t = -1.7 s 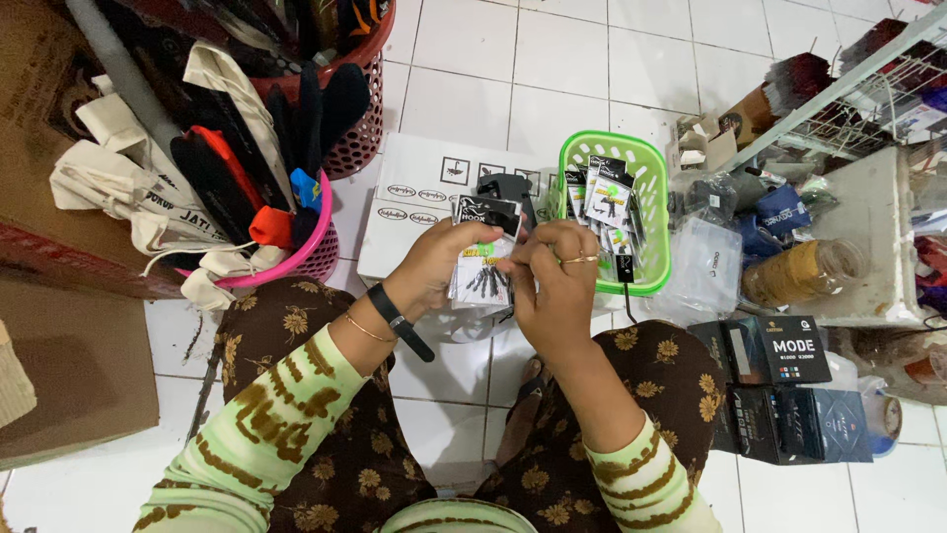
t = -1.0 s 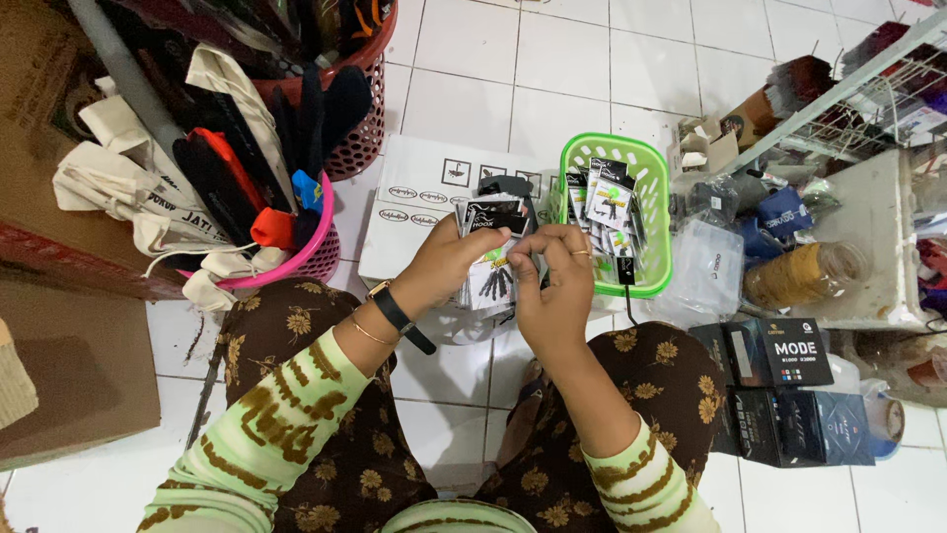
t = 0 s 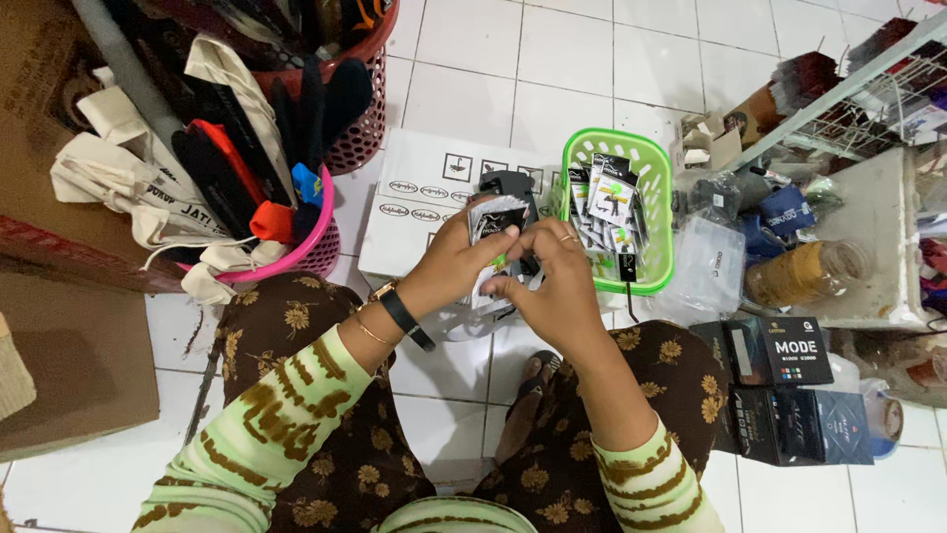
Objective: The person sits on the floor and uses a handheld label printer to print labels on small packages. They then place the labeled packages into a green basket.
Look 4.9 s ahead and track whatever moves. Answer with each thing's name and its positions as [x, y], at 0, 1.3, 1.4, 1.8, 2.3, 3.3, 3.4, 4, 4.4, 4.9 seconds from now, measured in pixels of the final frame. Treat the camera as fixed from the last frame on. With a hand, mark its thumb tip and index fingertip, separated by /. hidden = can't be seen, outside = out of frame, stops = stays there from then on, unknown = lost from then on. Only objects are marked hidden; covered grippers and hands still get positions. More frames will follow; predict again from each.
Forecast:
stack of small fishing tackle packets: [496, 249] [490, 247] [492, 248] [490, 236] [476, 230] [475, 244] [478, 243] [466, 231] [471, 230] [451, 231]
left hand: [511, 228]/[517, 217] [476, 226]/[479, 221] [512, 216]/[515, 210] [508, 216]/[511, 210] [494, 206]/[496, 213] [478, 192]/[519, 217] [482, 199]/[524, 223] [472, 189]/[505, 187] [482, 186]/[517, 185] [455, 187]/[493, 184]
right hand: [480, 284]/[513, 259] [465, 310]/[496, 263] [463, 301]/[497, 274] [452, 281]/[491, 301] [452, 275]/[491, 314] [491, 291]/[512, 268] [490, 292]/[516, 273] [480, 305]/[504, 265] [485, 283]/[517, 260] [468, 282]/[490, 265]

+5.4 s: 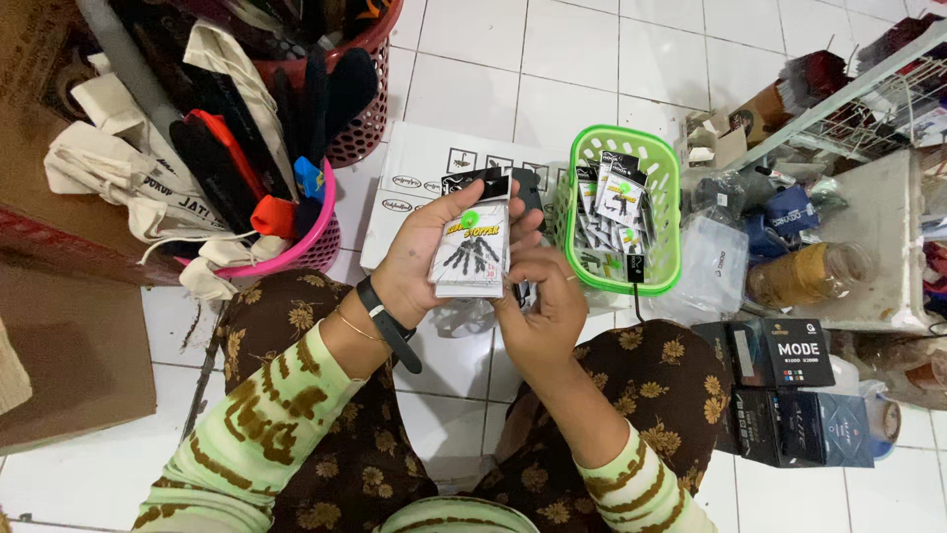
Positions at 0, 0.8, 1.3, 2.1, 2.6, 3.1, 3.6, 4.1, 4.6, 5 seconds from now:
stack of small fishing tackle packets: [473, 237] [472, 230] [481, 233] [416, 179] [398, 173] [354, 165] [383, 171] [400, 188] [436, 201] [480, 230]
left hand: [482, 189]/[519, 188] [474, 191]/[503, 188] [475, 185]/[510, 198] [408, 143]/[429, 142] [387, 126]/[419, 122] [343, 106]/[379, 98] [370, 127]/[401, 119] [394, 146]/[427, 151] [446, 170]/[461, 171] [485, 218]/[485, 212]
right hand: [486, 278]/[507, 279] [485, 278]/[513, 282] [500, 269]/[513, 290] [476, 291]/[477, 317] [457, 310]/[469, 322] [649, 245]/[639, 257] [495, 286]/[486, 269] [492, 278]/[494, 280] [493, 276]/[492, 275] [469, 260]/[499, 223]

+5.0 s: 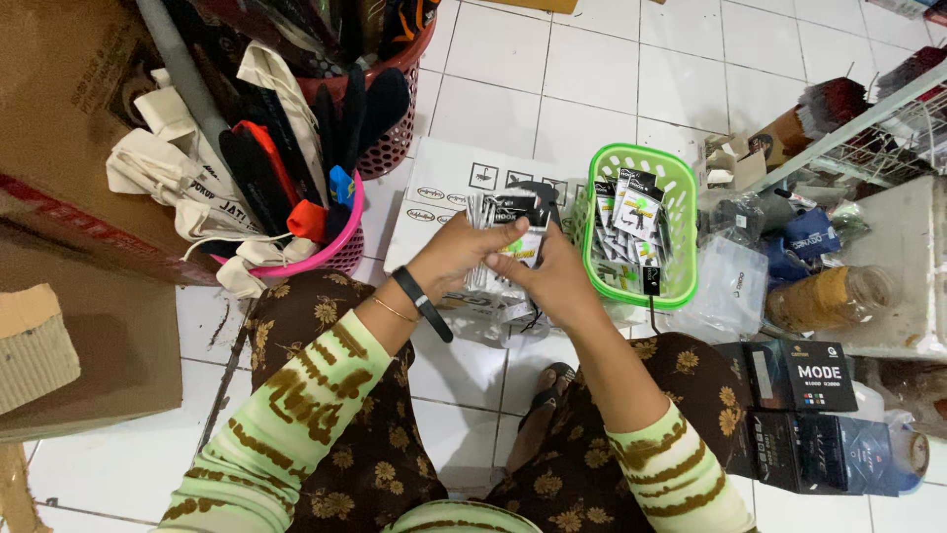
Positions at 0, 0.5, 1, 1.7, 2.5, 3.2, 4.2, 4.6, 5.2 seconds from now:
black handheld label gun: [536, 197] [536, 197] [536, 197] [536, 197] [536, 197] [536, 197] [536, 197] [536, 197] [532, 229]
stack of small fishing tackle packets: [506, 237] [504, 224] [499, 217] [494, 213] [495, 215] [474, 189] [466, 214] [463, 222] [463, 222]
stack of small fishing tackle packets: hidden [552, 233] [568, 236] [571, 234] [567, 237] [616, 215] [578, 204] [534, 213] [483, 192]
left hand: [511, 226]/[510, 220] [531, 227]/[529, 216] [542, 228]/[532, 213] [508, 222]/[502, 215] [527, 232]/[515, 216] [467, 178]/[448, 168] [544, 142]/[558, 163] [536, 202]/[542, 207] [485, 172]/[499, 171]
right hand: [495, 263]/[524, 231] [528, 238]/[542, 218] [546, 237]/[559, 226] [546, 232]/[558, 220] [559, 239]/[566, 227] [608, 218]/[616, 200] [584, 222]/[598, 211] [582, 215]/[576, 195] [525, 272]/[553, 255]

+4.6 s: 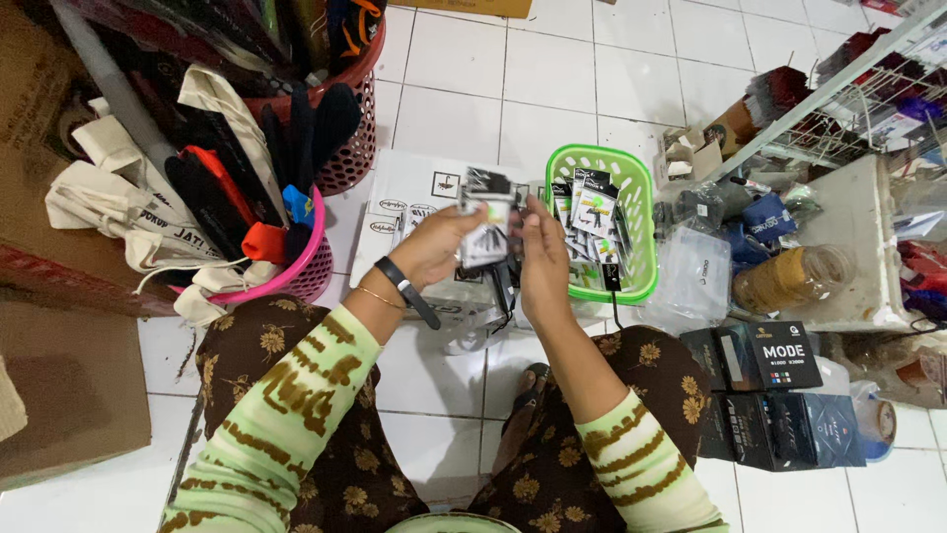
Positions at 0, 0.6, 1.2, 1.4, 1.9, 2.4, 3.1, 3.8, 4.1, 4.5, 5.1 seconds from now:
black handheld label gun: [500, 275] [488, 232] [529, 181] [578, 241] [531, 288] [510, 276] [765, 287] [812, 258] [637, 260] [573, 259] [719, 251]
stack of small fishing tackle packets: [487, 219] [433, 202] [422, 159] [424, 156] [443, 162] [472, 174] [528, 195] [548, 186] [509, 166] [510, 153] [553, 185]
left hand: [487, 208]/[495, 212] [432, 182]/[448, 180] [439, 163]/[434, 138] [444, 170]/[432, 144] [449, 166]/[448, 154] [467, 183]/[468, 191] [526, 206]/[512, 198] [559, 176]/[558, 184] [521, 169]/[520, 157] [534, 165]/[521, 155] [553, 187]/[533, 180]
right hand: [532, 218]/[526, 198] [492, 276]/[517, 257] [525, 236]/[531, 236] [539, 283]/[539, 269] [509, 326]/[531, 303] [501, 322]/[508, 317] [648, 282]/[629, 285] [643, 284]/[635, 281] [563, 294]/[566, 287] [531, 297]/[546, 305] [615, 275]/[602, 283]

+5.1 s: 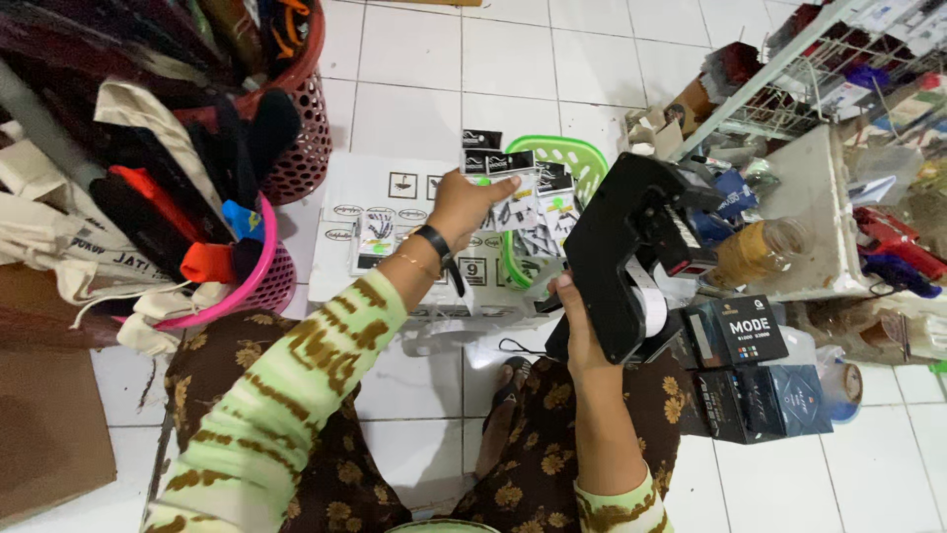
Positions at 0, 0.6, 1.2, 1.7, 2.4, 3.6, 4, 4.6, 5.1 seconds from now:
black handheld label gun: [629, 255] [645, 251] [532, 283] [527, 270] [645, 257] [510, 280] [587, 265] [665, 265] [597, 264]
stack of small fishing tackle packets: [500, 181] [557, 149] [460, 149] [439, 144] [565, 172] [412, 162] [425, 165] [567, 169] [463, 160]
left hand: [499, 183]/[480, 177] [582, 160]/[540, 160] [490, 166]/[473, 158] [483, 163]/[464, 151] [570, 198]/[549, 180] [462, 164]/[442, 165] [459, 169]/[442, 175] [584, 170]/[531, 169] [449, 145]/[464, 141]
right hand: [563, 271]/[553, 280] [580, 270]/[564, 280] [497, 312]/[515, 307] [485, 310]/[500, 297] [569, 278]/[560, 289] [490, 316]/[513, 297] [512, 288]/[526, 277] [591, 275]/[571, 284] [525, 286]/[534, 280]

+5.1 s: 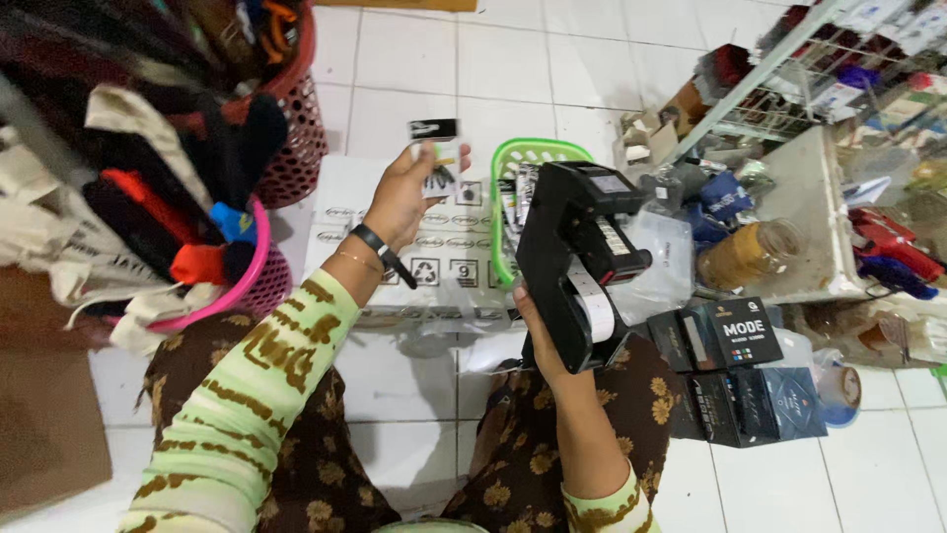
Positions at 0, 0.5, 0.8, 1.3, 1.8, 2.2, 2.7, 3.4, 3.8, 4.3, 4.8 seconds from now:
black handheld label gun: [577, 261] [509, 270] [558, 267] [645, 263] [648, 263] [606, 257] [572, 257] [416, 243] [428, 236] [392, 220] [392, 220]
stack of small fishing tackle packets: [362, 239] [362, 239] [362, 239] [362, 239] [362, 239] [362, 239] [372, 243] [348, 186] [355, 234] [394, 248] [442, 274]
stack of small fishing tackle packets: [436, 155] [441, 164] [437, 172] [536, 176] [556, 210] hidden hidden hidden hidden hidden hidden
left hand: [431, 144]/[447, 140] [446, 153]/[472, 146] [456, 146]/[481, 132] [539, 185]/[517, 158] [488, 162]/[464, 136] [371, 243]/[325, 218] [384, 250]/[354, 237] [375, 179]/[378, 178] [374, 231]/[380, 220] [414, 251]/[418, 226] [426, 261]/[444, 255]
right hand: [505, 283]/[517, 277] [464, 307]/[482, 291] [488, 284]/[508, 272] [572, 273]/[556, 276] [573, 277]/[558, 285] [539, 280]/[530, 289] [510, 279]/[518, 274] [410, 288]/[436, 275] [421, 281]/[448, 262] [456, 210]/[435, 204] [450, 258]/[458, 237]

